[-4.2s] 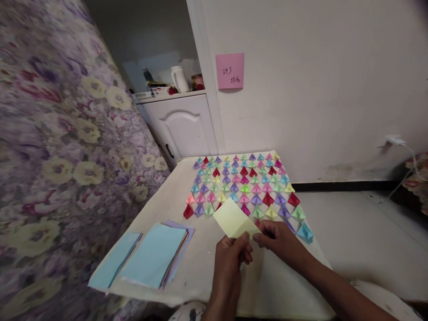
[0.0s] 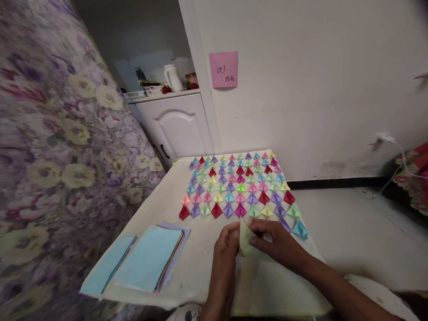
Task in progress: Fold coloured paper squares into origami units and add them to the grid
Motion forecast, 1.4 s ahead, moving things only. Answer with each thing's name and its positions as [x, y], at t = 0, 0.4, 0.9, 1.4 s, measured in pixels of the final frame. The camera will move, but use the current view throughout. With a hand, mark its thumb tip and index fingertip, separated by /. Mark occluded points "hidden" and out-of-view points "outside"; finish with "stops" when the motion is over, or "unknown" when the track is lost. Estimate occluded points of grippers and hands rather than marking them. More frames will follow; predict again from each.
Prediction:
pale yellow paper square: [245, 240] [247, 237] [246, 233] [245, 230]
left hand: [240, 230]/[240, 221] [249, 232]/[253, 224] [246, 232]/[246, 223] [248, 230]/[245, 216]
right hand: [252, 240]/[247, 243] [252, 238]/[250, 237] [253, 235]/[253, 222] [253, 231]/[256, 226]

